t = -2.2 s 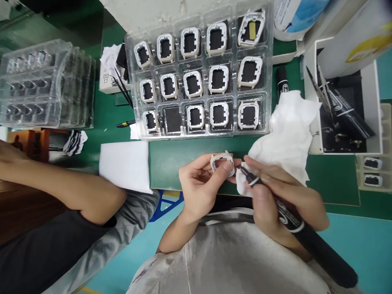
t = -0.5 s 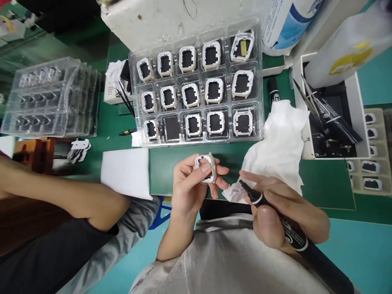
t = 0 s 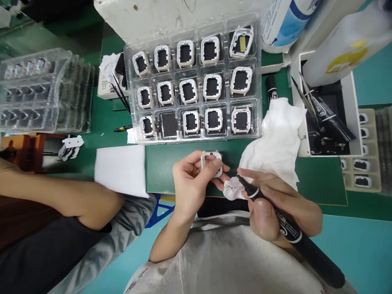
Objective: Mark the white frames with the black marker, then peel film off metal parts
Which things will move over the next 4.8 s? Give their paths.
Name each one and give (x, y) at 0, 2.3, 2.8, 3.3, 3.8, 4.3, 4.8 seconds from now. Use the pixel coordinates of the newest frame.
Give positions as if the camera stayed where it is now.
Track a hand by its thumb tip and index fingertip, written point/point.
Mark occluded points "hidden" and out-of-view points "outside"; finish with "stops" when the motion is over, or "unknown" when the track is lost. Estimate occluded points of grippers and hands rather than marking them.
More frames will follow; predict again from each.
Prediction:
black marker: (291, 231) hidden hidden (295, 234) (278, 220) stops
white watch frame: (211, 163) (165, 125) (167, 125) stops
white watch frame: (190, 122) (190, 122) (193, 120) (204, 161) (221, 164) (223, 166) (224, 167)
left hand: (223, 157)/(221, 163) (169, 119)/(163, 123) (197, 122)/(185, 117) (210, 157)/(200, 155) (229, 165)/(229, 160) (231, 170)/(228, 168) (230, 169)/(229, 169)

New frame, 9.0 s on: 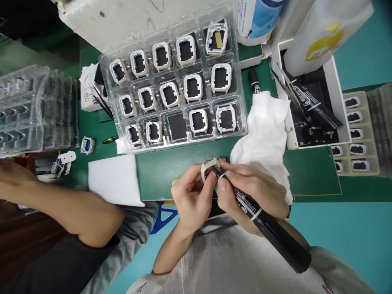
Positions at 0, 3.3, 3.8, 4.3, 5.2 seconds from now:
black marker: (262, 219) hidden hidden (288, 224) (279, 220)
white watch frame: (211, 170) (197, 167) (178, 125) (175, 126) (174, 128)
white watch frame: (198, 121) (198, 121) (198, 121) (198, 121) (207, 168)
left hand: (217, 172)/(215, 175) (206, 163)/(191, 162) (186, 127)/(153, 117) (183, 126)/(181, 132) (202, 158)/(193, 152)

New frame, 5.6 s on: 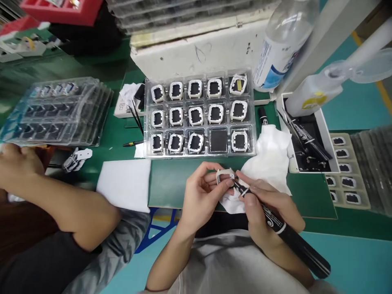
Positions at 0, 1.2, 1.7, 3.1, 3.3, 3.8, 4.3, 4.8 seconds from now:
black marker: (282, 227) (264, 223) (265, 225) (267, 223) (267, 225) (273, 227) (267, 235) (271, 229)
white watch frame: (225, 177) (224, 180) (224, 181) (224, 181) (224, 181) (223, 182) (219, 184) (218, 181)
left hand: (236, 177)/(226, 170) (230, 184)/(229, 178) (230, 185)/(229, 179) (231, 185)/(229, 179) (229, 185)/(229, 179) (232, 185)/(230, 176) (228, 189)/(225, 177) (227, 182)/(223, 172)
right hand: (239, 195)/(244, 187) (234, 187)/(232, 189) (234, 188)/(232, 187) (236, 187)/(233, 188) (234, 187)/(232, 188) (237, 192)/(236, 189) (232, 206)/(235, 212) (236, 196)/(236, 196)

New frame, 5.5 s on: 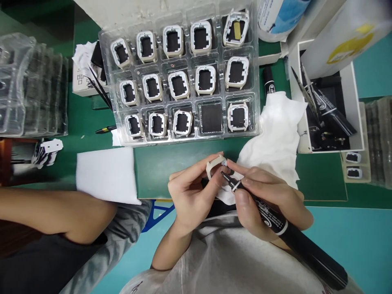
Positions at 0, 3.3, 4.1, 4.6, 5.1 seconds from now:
black marker: (284, 229) (312, 234) (286, 224) (275, 238) (286, 225)
white watch frame: (216, 167) (210, 118) stops
white watch frame: (238, 117) (198, 162) (223, 168) stops
left hand: (226, 170)/(220, 156) (222, 163)/(204, 157) (231, 172)/(224, 181) (228, 173)/(224, 183) (227, 175)/(221, 184)
right hand: (232, 186)/(234, 186) (260, 193)/(260, 188) (234, 182)/(239, 181) (233, 183)/(235, 184) (230, 182)/(236, 182)

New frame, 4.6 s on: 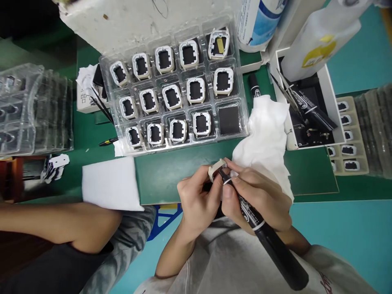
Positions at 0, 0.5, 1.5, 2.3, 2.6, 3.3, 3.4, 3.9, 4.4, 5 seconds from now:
black marker: (262, 229) (273, 217) (272, 216) (279, 220) (275, 230) (273, 227) (273, 226) (277, 223) (268, 228) (265, 225)
white watch frame: (217, 170) (215, 171) (215, 171) (213, 171) (210, 174) (207, 171) (207, 171) (212, 172) stops
left hand: (223, 174)/(220, 183) (222, 175)/(217, 185) (224, 173)/(220, 178) (224, 173)/(221, 174) (222, 180)/(216, 178) (221, 170)/(217, 176) (221, 169)/(217, 174) (228, 173)/(218, 180) (227, 175)/(217, 186) (225, 178)/(216, 189)
right hand: (225, 182)/(224, 183) (223, 182)/(226, 181) (226, 181)/(228, 182) (233, 183)/(233, 183) (230, 194)/(228, 196) (228, 193)/(230, 187) (227, 197)/(229, 191) (230, 188)/(230, 187) (226, 185)/(222, 190) (225, 183)/(225, 189)

